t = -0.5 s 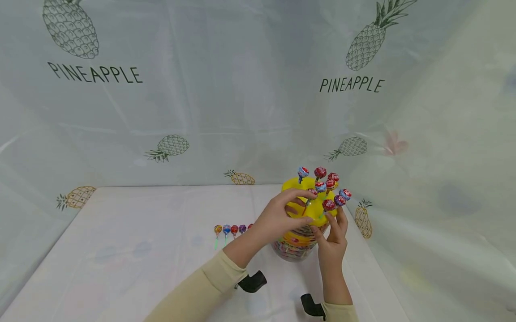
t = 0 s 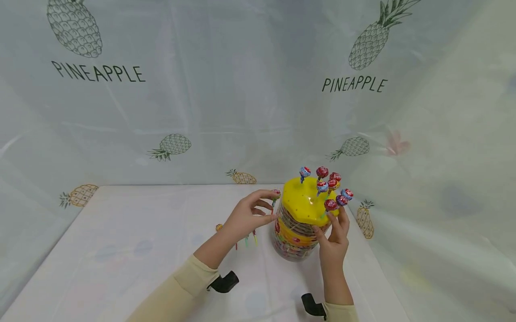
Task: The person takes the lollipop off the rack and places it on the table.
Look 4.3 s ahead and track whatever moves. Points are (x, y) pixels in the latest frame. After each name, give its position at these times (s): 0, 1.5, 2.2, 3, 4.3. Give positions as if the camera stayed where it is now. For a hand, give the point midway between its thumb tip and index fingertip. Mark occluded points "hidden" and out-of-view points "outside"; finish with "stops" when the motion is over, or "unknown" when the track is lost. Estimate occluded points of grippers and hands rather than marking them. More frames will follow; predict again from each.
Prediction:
green lollipop with red stick: (275, 198) (208, 228) (208, 233) (208, 243) (208, 243)
left hand: (279, 207) (209, 235) (210, 238) (210, 234) (259, 205)
right hand: (323, 222) (323, 222) (323, 222) (323, 222) (338, 205)

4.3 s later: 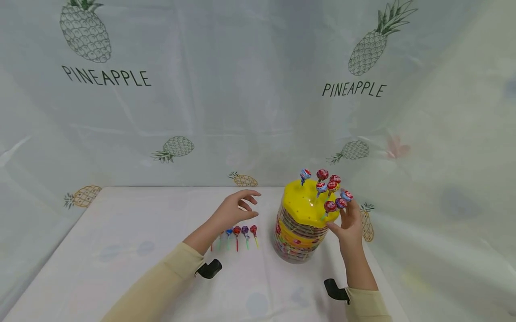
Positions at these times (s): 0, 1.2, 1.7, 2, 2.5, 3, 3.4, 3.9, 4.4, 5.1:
blue lollipop with yellow stick: (306, 175) (306, 175) (305, 175) (301, 168) (275, 179) (246, 201) (229, 211) (211, 221) (203, 232) (204, 233)
left hand: (261, 206) (304, 187) (310, 187) (305, 180) (278, 188) (248, 206) (229, 217) (209, 227) (200, 237) (201, 239)
right hand: (338, 207) (328, 206) stops

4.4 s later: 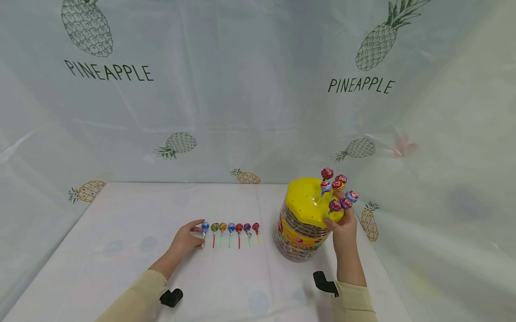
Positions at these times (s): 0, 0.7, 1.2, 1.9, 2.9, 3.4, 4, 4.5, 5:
dark red lollipop with green stick: (335, 207) (335, 207) (335, 207) (335, 207) (335, 207) (335, 207) (335, 207) (335, 207) (301, 209)
left hand: (202, 234) (203, 236) (203, 236) (205, 218) (230, 212) (241, 214) (276, 209) (297, 207) (307, 212)
right hand: (334, 204) (334, 204) (334, 204) (336, 207) (327, 214) (319, 213) (317, 216) (321, 225) (318, 226)

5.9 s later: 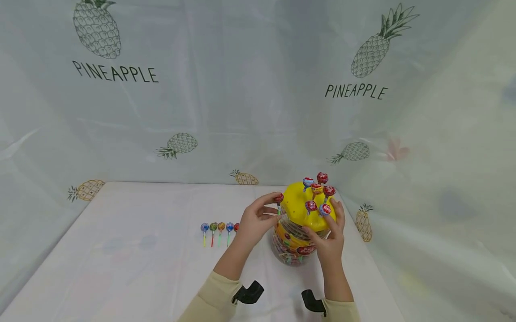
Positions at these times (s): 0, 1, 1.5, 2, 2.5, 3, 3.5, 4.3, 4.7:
dark red lollipop with green stick: (278, 200) (258, 233) (255, 244) (258, 247) stops
left hand: (283, 206) (260, 239) (258, 250) (260, 254) (261, 255) (260, 252) (272, 220) (306, 189) (314, 191)

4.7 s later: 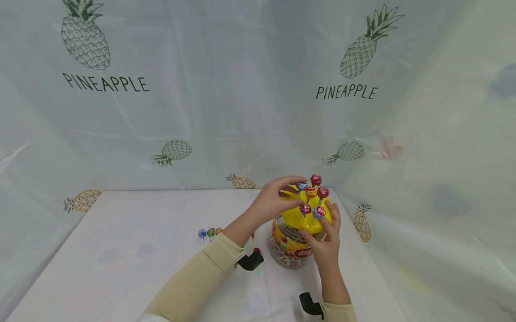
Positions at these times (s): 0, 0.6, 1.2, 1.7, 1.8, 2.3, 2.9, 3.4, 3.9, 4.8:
blue and pink lollipop with yellow stick: (302, 186) (301, 185) (289, 184) (267, 203) (264, 208) (253, 230) (243, 248) (246, 252) stops
left hand: (308, 193) (307, 188) (295, 186) (272, 205) (270, 208) (258, 232) (246, 250) (249, 253) stops

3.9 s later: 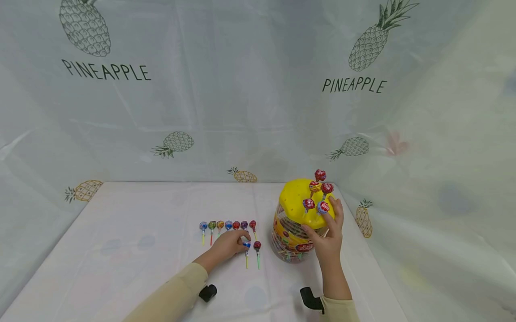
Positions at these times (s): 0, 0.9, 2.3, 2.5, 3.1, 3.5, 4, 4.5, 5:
purple lollipop: (308, 205) (308, 205) (308, 205) (308, 205) (308, 205) (309, 204) (303, 204) (273, 210) (247, 223)
left hand: (250, 250) (251, 251) (287, 209) (296, 208) (315, 207) (316, 208) (310, 207) (280, 212) (251, 225)

